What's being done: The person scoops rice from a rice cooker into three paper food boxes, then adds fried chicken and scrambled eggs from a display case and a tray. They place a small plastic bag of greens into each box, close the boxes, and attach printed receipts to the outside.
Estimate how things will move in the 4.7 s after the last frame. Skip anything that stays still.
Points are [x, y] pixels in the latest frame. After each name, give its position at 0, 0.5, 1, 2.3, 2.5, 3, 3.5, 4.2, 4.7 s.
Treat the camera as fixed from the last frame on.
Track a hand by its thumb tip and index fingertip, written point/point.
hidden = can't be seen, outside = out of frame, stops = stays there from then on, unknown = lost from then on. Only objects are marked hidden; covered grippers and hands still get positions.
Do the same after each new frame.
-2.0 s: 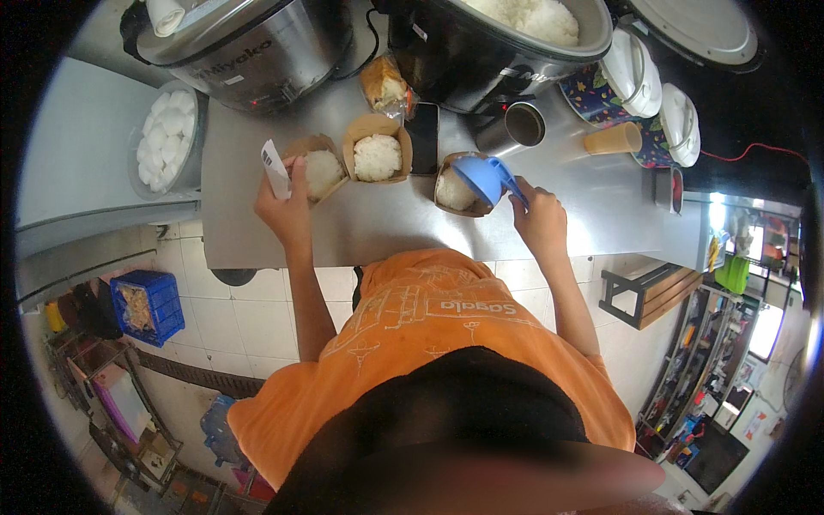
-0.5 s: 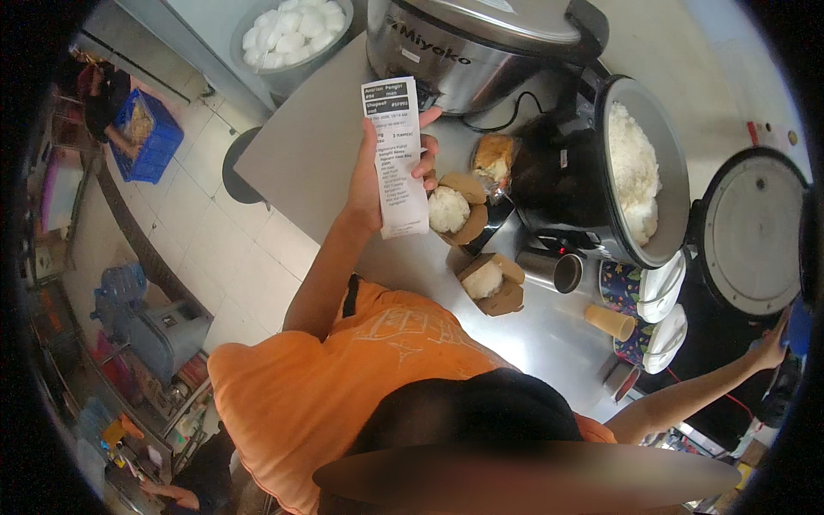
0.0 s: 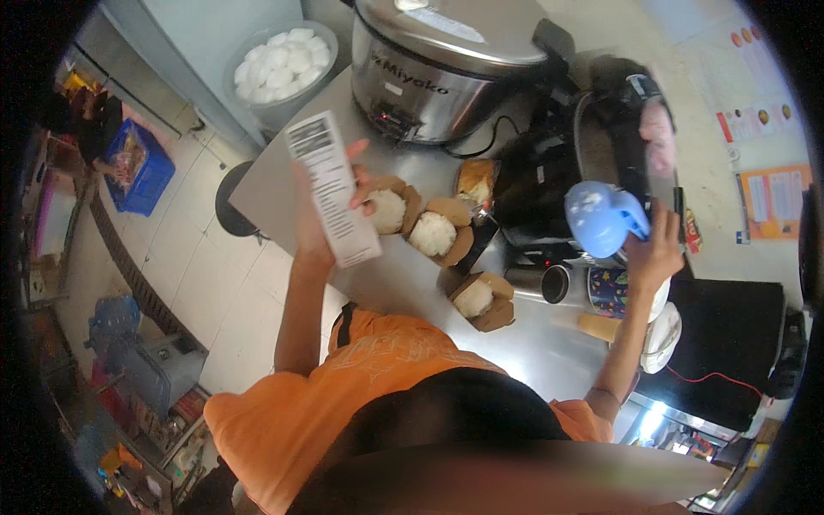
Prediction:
printed paper receipt: [333, 188] [341, 183] [403, 177] [504, 356] [589, 431] outside outside outside outside
blue plastic rice scoop: [605, 216] [662, 163] [653, 178] [653, 178] [653, 178] hidden hidden hidden hidden
black rice cooker lid: [641, 161] [604, 170] [604, 170] [604, 170] [604, 170] hidden hidden hidden hidden
brown paper food box: [389, 207] [389, 207] [400, 209] [473, 373] [574, 432] outside outside outside outside
brown paper food box: [439, 232] [439, 232] [440, 231] [513, 374] [571, 438] outside outside outside outside
brown paper food box: [482, 301] [482, 301] [476, 302] [474, 475] [506, 501] outside outside outside outside
left hand: [288, 162]/[360, 146] [352, 170]/[371, 158] [400, 196]/[397, 185] [500, 372]/[493, 354] [575, 438]/[579, 428] outside/[567, 514] outside outside outside
right hand: [635, 234]/[655, 199] [663, 189]/[682, 176] [500, 274]/[512, 279] [472, 482]/[465, 479] [499, 508]/[495, 504] outside outside outside outside

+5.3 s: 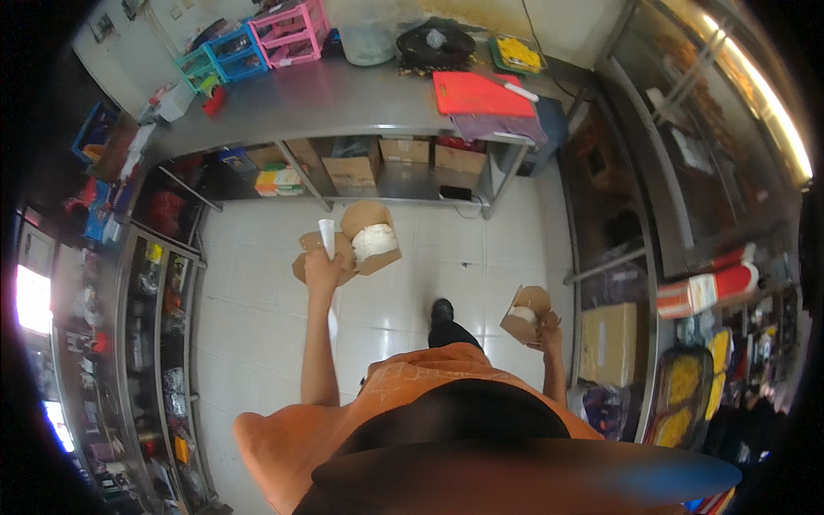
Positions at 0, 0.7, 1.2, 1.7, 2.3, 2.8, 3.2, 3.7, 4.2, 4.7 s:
printed paper receipt: [327, 241] [333, 109] [347, 42] [427, 38] [546, 93] [609, 114] [611, 85] [593, 91] [567, 79] [554, 66]
brown paper food box: [321, 261] [331, 128] [336, 109] [340, 92] stops
brown paper food box: [371, 238] [356, 106] [361, 64] stops
brown paper food box: [528, 315] [401, 97] [386, 81] stops
sliding glass display door: hidden hidden hidden hidden [648, 71] [648, 71] [648, 71] [662, 60] [678, 60] [702, 65]
left hand: [340, 257]/[329, 260] [341, 114]/[333, 119] [360, 41]/[359, 42] [441, 28]/[443, 34] [566, 98]/[562, 94] [616, 120]/[618, 107] [623, 92]/[626, 85] [597, 94]/[594, 90] [573, 82]/[568, 80] [561, 70]/[559, 64]
right hand: [535, 317]/[542, 311] [413, 107]/[417, 121] [439, 46]/[435, 44] [453, 22]/[449, 27] [602, 85]/[605, 79] [659, 113]/[648, 106] [641, 63]/[632, 66] [636, 17]/[635, 16] [658, 34]/[659, 35] [684, 16]/[686, 16]

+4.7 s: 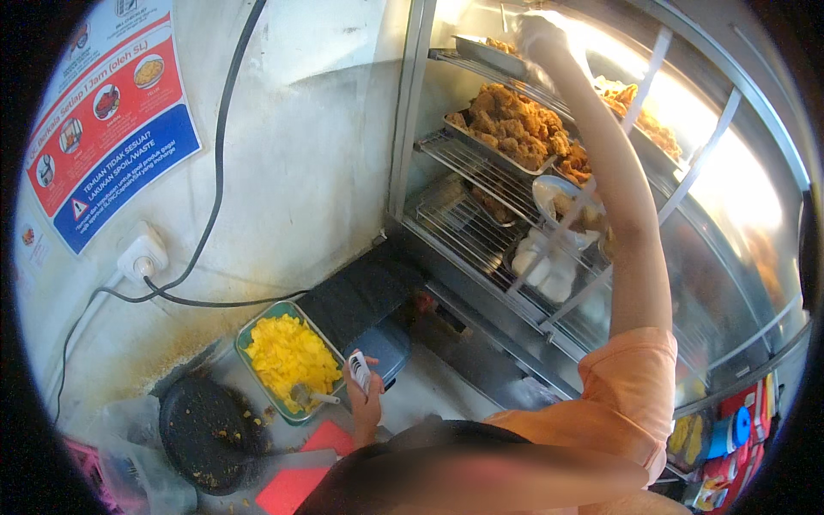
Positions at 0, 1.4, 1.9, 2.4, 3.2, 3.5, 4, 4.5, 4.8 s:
printed paper receipt: [359, 373] [368, 427] [420, 514] outside outside outside outside outside outside
handful of fried chicken pieces: hidden hidden hidden [322, 109] outside outside outside outside outside
left hand: [375, 375]/[359, 354] [374, 426]/[363, 416] [429, 512]/[410, 508] outside outside outside outside outside outside
right hand: [529, 49]/[527, 43] [508, 32]/[512, 32] unknown

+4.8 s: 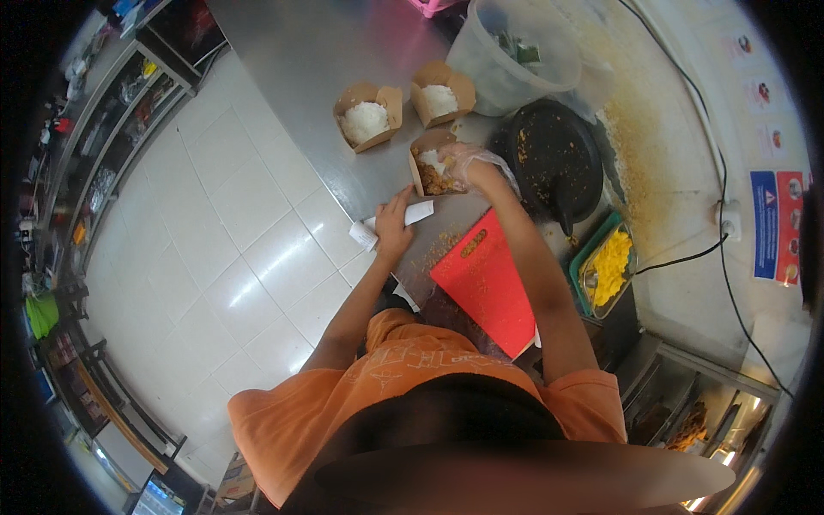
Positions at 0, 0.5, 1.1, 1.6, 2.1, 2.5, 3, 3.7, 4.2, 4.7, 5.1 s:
printed paper receipt: [409, 215] [411, 214] [412, 213] [410, 213] [405, 203] [314, 215] [323, 237] [328, 258] [310, 241] [326, 192] [326, 198]
handful of fried chicken pieces: hidden hidden hidden hidden hidden hidden hidden hidden [741, 396] [443, 88] [437, 115]
left hand: [406, 222]/[409, 185] [405, 223]/[414, 185] [405, 222]/[414, 189] [407, 222]/[416, 195] [397, 212]/[406, 191] [323, 213]/[309, 200] [340, 244]/[327, 231] [340, 249]/[329, 230] [319, 242]/[310, 237] [336, 199]/[315, 187] [337, 201]/[317, 190]
right hand: [450, 170]/[442, 163] [451, 178]/[456, 169] [448, 180]/[447, 162] [438, 179]/[439, 171] [491, 156]/[485, 145] [747, 388]/[749, 378] [732, 423]/[732, 425] [732, 418]/[735, 420] [743, 399]/[752, 387] [439, 95]/[436, 81] [445, 110]/[433, 105]

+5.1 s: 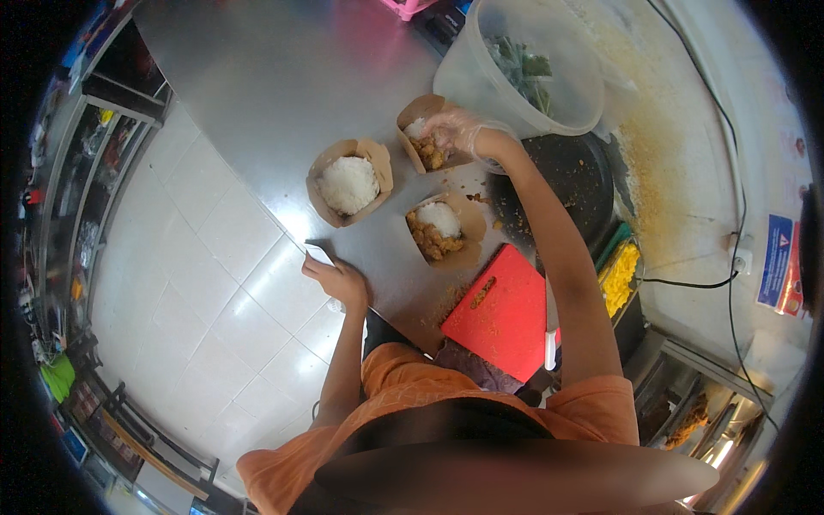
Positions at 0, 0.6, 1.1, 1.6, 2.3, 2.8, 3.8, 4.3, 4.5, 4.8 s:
printed paper receipt: [319, 257] [318, 255] [313, 247] hidden hidden hidden [310, 316] [308, 238] [314, 242] [317, 246]
handful of fried chicken pieces: hidden hidden hidden hidden hidden hidden hidden [611, 239] [358, 172] [349, 200]
left hand: [332, 259]/[308, 250] [326, 253]/[307, 249] [323, 251]/[305, 247] [339, 239]/[318, 229] [387, 282]/[370, 267] [384, 293]/[369, 275] [314, 323]/[302, 317] [320, 244]/[303, 237] [326, 251]/[305, 240] [330, 256]/[307, 242]
right hand: [440, 142]/[425, 137] [432, 147]/[431, 143] [484, 160]/[479, 154] [728, 388]/[727, 383] [725, 416]/[727, 415] [723, 416]/[725, 415] [738, 430]/[744, 426] [601, 261]/[613, 221] [363, 195]/[354, 176] [371, 199]/[348, 188]

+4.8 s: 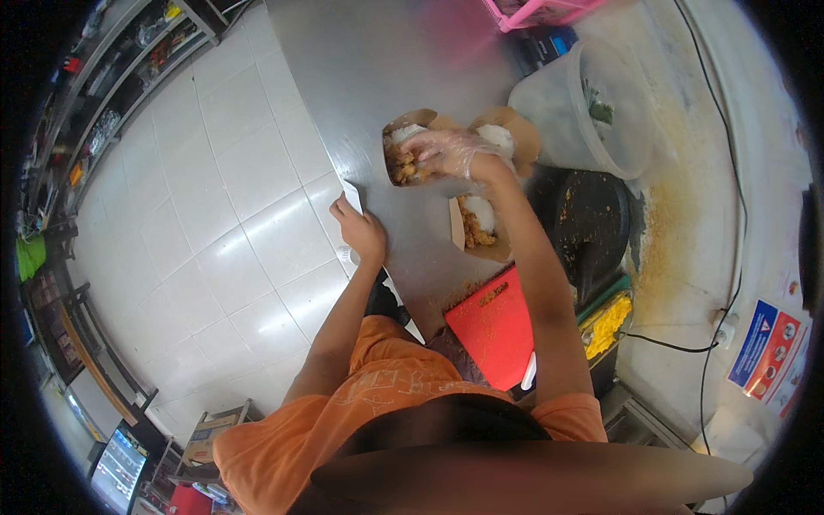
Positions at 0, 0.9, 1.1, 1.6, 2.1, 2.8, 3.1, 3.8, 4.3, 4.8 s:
printed paper receipt: [352, 201] [343, 198] [356, 205] [546, 306] [557, 323] [558, 323] [556, 324] [535, 316] [465, 274] [410, 168]
small metal scoop: [587, 336] [587, 336] [587, 336] [591, 330] [585, 326] [594, 321] [578, 322] [592, 332] [543, 254] [501, 213]
portion of scrambled eggs: hidden hidden hidden hidden hidden hidden hidden [589, 328] [533, 240] [467, 207]
left hand: [360, 214]/[343, 194] [350, 203]/[327, 187] [379, 196]/[351, 165] [560, 307]/[560, 306] [571, 321]/[565, 316] [573, 320]/[567, 315] [571, 320]/[566, 316] [547, 317]/[548, 316] [483, 265]/[492, 268] [424, 144]/[443, 145]
right hand: [428, 171]/[410, 154] [542, 201]/[531, 191] [569, 292]/[568, 286] [583, 342]/[583, 337] [575, 340]/[573, 334] [584, 334]/[581, 334] [569, 331]/[567, 329] [586, 345]/[584, 340] [534, 279]/[535, 265] [483, 251]/[497, 231]

